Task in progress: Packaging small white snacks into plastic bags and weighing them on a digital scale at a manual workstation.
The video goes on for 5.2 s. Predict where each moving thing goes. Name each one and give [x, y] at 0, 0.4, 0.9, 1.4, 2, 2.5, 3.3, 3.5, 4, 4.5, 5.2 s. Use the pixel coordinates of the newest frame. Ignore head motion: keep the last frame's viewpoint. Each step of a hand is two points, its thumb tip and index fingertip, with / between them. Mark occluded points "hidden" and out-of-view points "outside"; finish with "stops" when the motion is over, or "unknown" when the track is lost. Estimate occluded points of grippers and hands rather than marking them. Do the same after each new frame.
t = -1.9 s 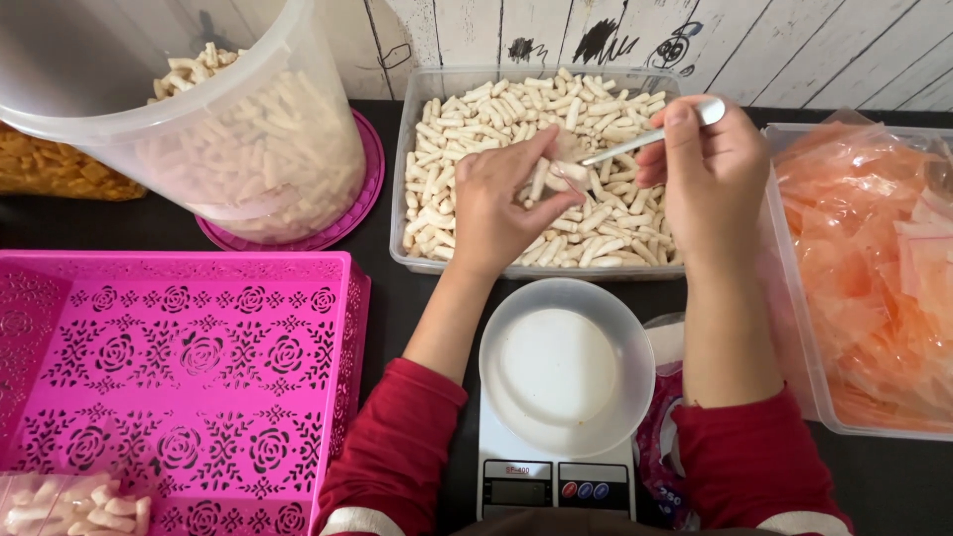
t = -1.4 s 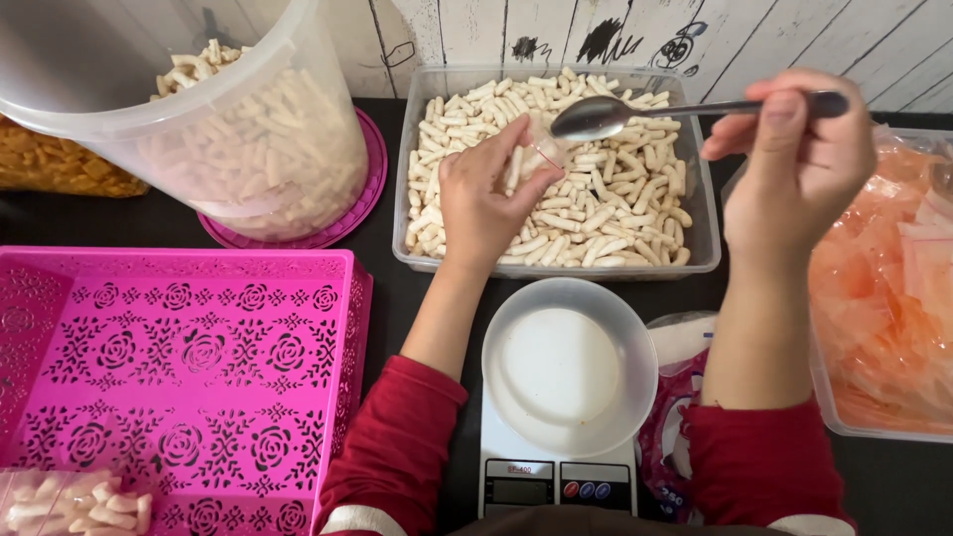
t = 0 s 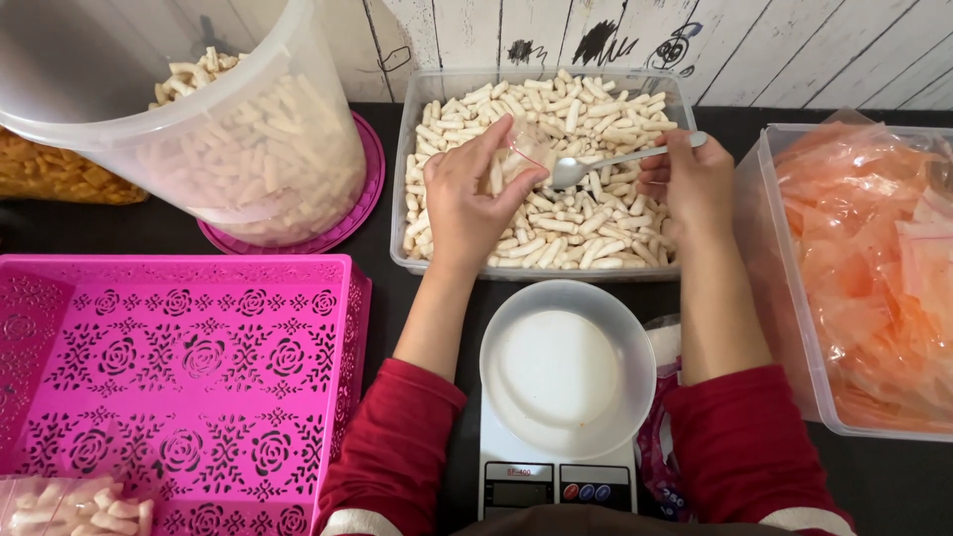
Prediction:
metal spoon: [622, 158] [692, 115] [653, 137] [665, 130] [686, 124] [655, 136] [571, 227] stops
small clear zip bag of white snacks: [515, 161] [531, 164] [539, 165] [528, 163] [525, 166] [527, 159] [534, 159] [544, 159] [551, 176] [556, 175] [578, 192]
left hand: [553, 178]/[507, 119] [560, 188]/[524, 126] [575, 194]/[539, 132] [563, 185]/[525, 125] [562, 183]/[524, 125] [555, 179]/[514, 123] [573, 184]/[525, 117] [583, 190]/[538, 121] [552, 160]/[551, 152] [532, 146]/[532, 144] [578, 177]/[568, 163]
right hand: [679, 139]/[660, 144] [775, 88]/[750, 100] [716, 98]/[694, 113] [741, 101]/[724, 108] [783, 92]/[760, 102] [706, 102]/[684, 107] [601, 175]/[603, 167] [574, 159]/[582, 151] [573, 157]/[570, 157] [602, 143]/[600, 147] [595, 151]/[593, 158]

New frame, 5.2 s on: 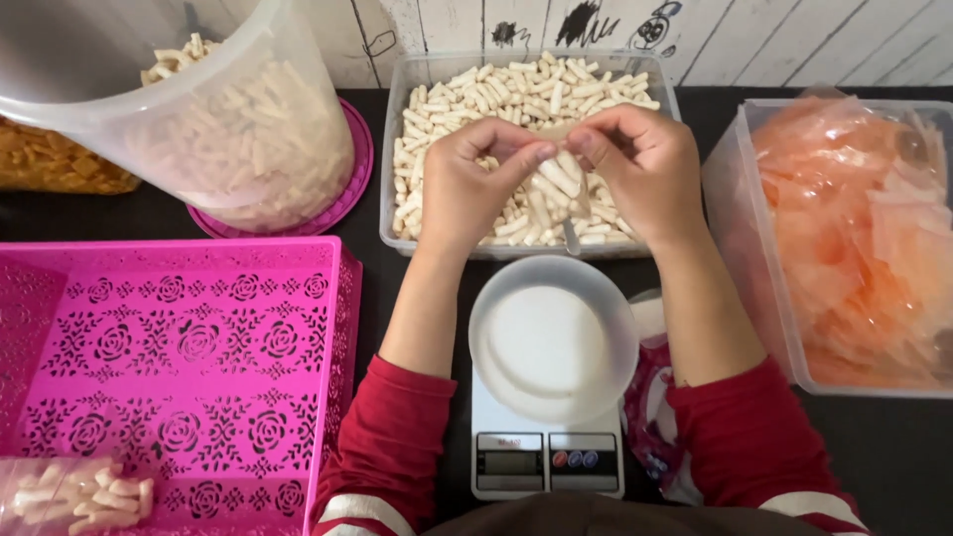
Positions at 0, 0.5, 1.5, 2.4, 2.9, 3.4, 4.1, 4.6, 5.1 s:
small clear zip bag of white snacks: [558, 167] [549, 259] [537, 272] [451, 351] [126, 453] [151, 463] [132, 487] stops
left hand: [558, 151]/[547, 137] [539, 243]/[524, 233] [471, 248]/[471, 231] [439, 354]/[432, 345] [85, 485]/[65, 490] [107, 468]/[98, 450] [519, 344]/[490, 306] [849, 324]/[891, 269] [865, 325]/[872, 279]
right hand: [573, 125]/[572, 132] [581, 232]/[580, 224] [663, 280]/[652, 258] [454, 314]/[449, 300] [127, 423]/[112, 421] [137, 453]/[134, 420] [559, 306]/[558, 285] [875, 296]/[913, 267] outside

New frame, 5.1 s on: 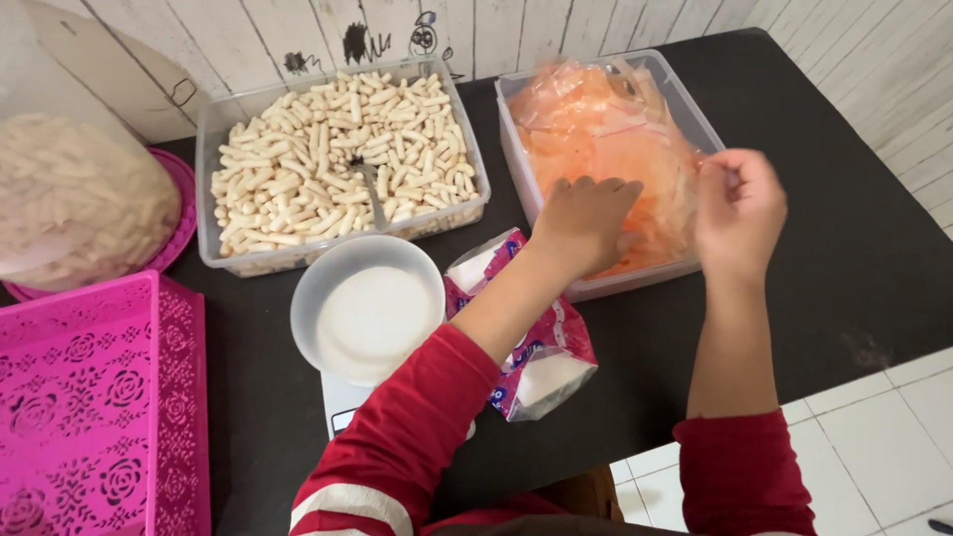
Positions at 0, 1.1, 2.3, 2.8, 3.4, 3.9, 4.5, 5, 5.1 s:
metal spoon: [371, 191] [371, 191] [371, 191] [374, 193] [389, 133] [403, 149] [409, 131] [398, 116] [385, 124]
small clear zip bag of white snacks: [688, 182] [315, 151] [289, 148] [287, 153] [269, 164] [264, 165] [297, 175] stops
left hand: [636, 232]/[634, 196] [334, 148]/[313, 164] [301, 162]/[268, 132] [302, 160]/[270, 129] [270, 147]/[279, 139] [299, 160]/[272, 129] [338, 185]/[292, 140] [340, 188]/[287, 132] [348, 185]/[299, 134]
right hand: [714, 169]/[705, 169] [325, 146]/[342, 133] [376, 175]/[354, 170] [391, 233]/[385, 227] [393, 109]/[392, 115] [426, 117]/[412, 129] [444, 98]/[431, 108] [435, 74]/[419, 88] [416, 75]/[405, 95]

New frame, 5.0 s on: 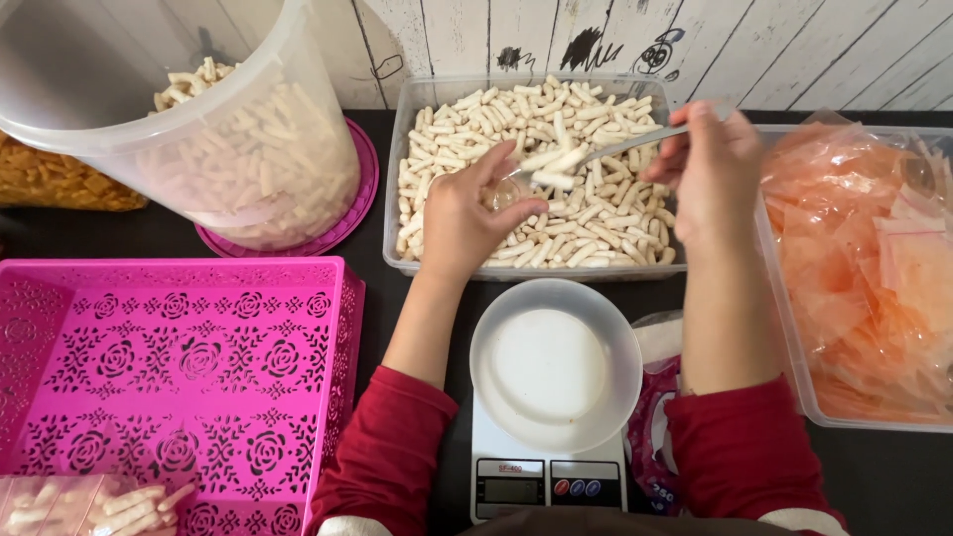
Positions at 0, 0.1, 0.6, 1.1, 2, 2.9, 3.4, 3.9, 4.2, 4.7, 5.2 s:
metal spoon: [625, 144] [612, 152] [606, 153] [599, 143] [641, 143] [647, 137] [609, 154] [653, 127] [653, 120] [591, 176] [602, 167]
small clear zip bag of white snacks: [506, 191] [513, 192] [520, 187] [519, 185] [493, 165] [503, 176] [536, 187] [524, 181] [510, 178] [491, 173] [493, 174]
left hand: [547, 215]/[509, 141] [557, 214]/[523, 147] [554, 213]/[522, 159] [553, 201]/[522, 156] [516, 176]/[488, 135] [533, 195]/[500, 139] [571, 221]/[543, 154] [555, 203]/[528, 148] [543, 193]/[523, 146] [522, 177]/[487, 130] [526, 180]/[487, 129]
right hand: [699, 111]/[674, 123] [682, 111]/[658, 130] [671, 112]/[646, 129] [658, 109]/[631, 117] [705, 111]/[679, 118] [722, 108]/[698, 119] [673, 109]/[643, 129] [746, 95]/[719, 102] [753, 97]/[721, 100] [639, 138]/[620, 153] [665, 137]/[645, 145]

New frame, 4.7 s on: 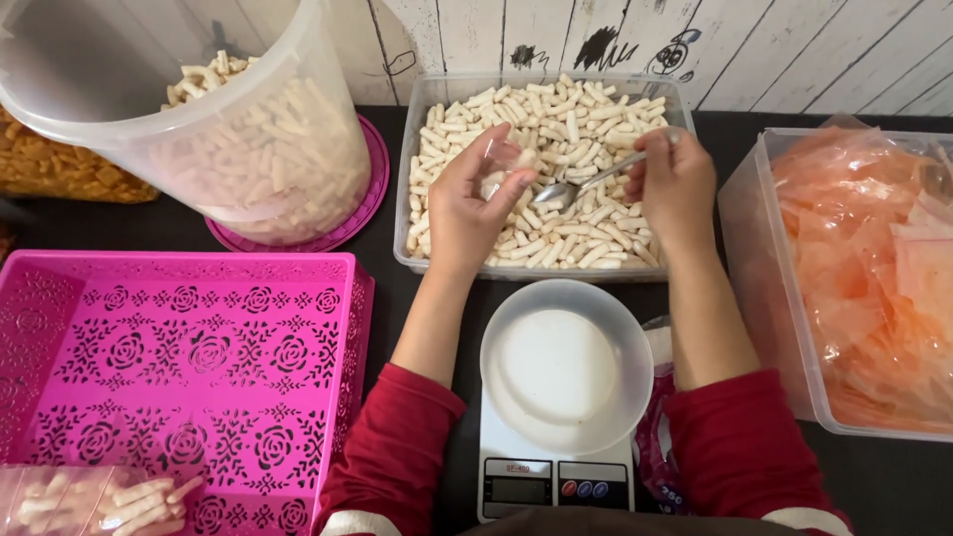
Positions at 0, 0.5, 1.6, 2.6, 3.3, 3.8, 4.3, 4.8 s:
metal spoon: [605, 174] [615, 166] [684, 129] [676, 117] [575, 227] stops
small clear zip bag of white snacks: [506, 170] [508, 170] [529, 179] [520, 175] [533, 180] [547, 181] [551, 202] [554, 204]
left hand: [537, 175]/[503, 126] [542, 177]/[503, 125] [565, 200]/[534, 139] [554, 190]/[519, 130] [575, 198]/[533, 133] [580, 202]/[553, 134] [540, 170]/[541, 156] [568, 180]/[566, 166]
right hand: [655, 137]/[635, 152] [680, 137]/[659, 144] [789, 105]/[758, 109] [761, 101]/[730, 107] [588, 267]/[581, 233] [568, 171]/[572, 171] [590, 191]/[594, 194] [564, 184]/[565, 168]

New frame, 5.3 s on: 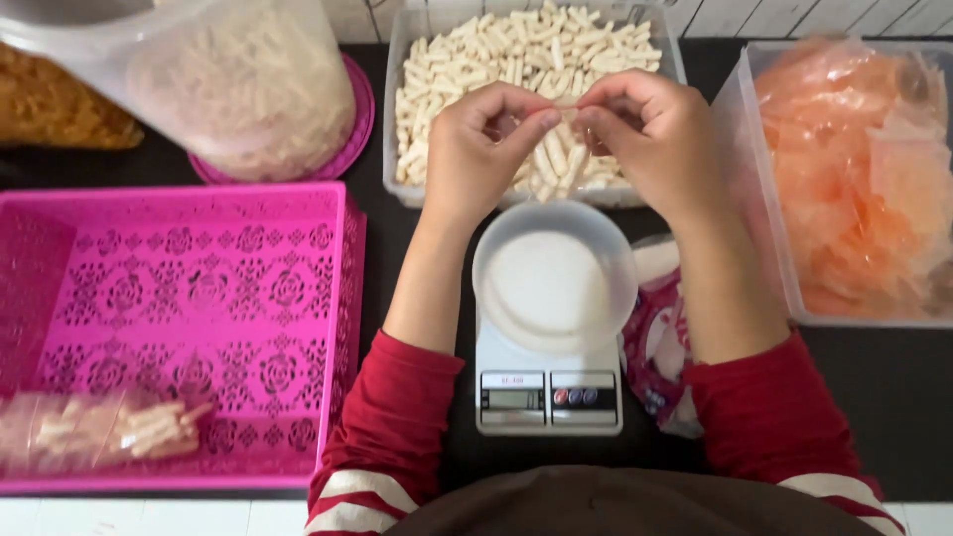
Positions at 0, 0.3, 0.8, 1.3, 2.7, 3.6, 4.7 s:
small clear zip bag of white snacks: [560, 149] [549, 213] [544, 240] [544, 240] [213, 345] hidden hidden
left hand: [557, 114]/[550, 117] [547, 184]/[541, 165] [462, 227]/[452, 205] [486, 212]/[472, 186] [181, 364]/[171, 370] [208, 341]/[184, 340] [828, 244]/[827, 207]
right hand: [577, 115]/[579, 113] [582, 173]/[571, 164] [663, 216]/[665, 185] [660, 217]/[660, 194] [195, 316]/[172, 316] [228, 323]/[221, 299] [907, 200]/[909, 193]

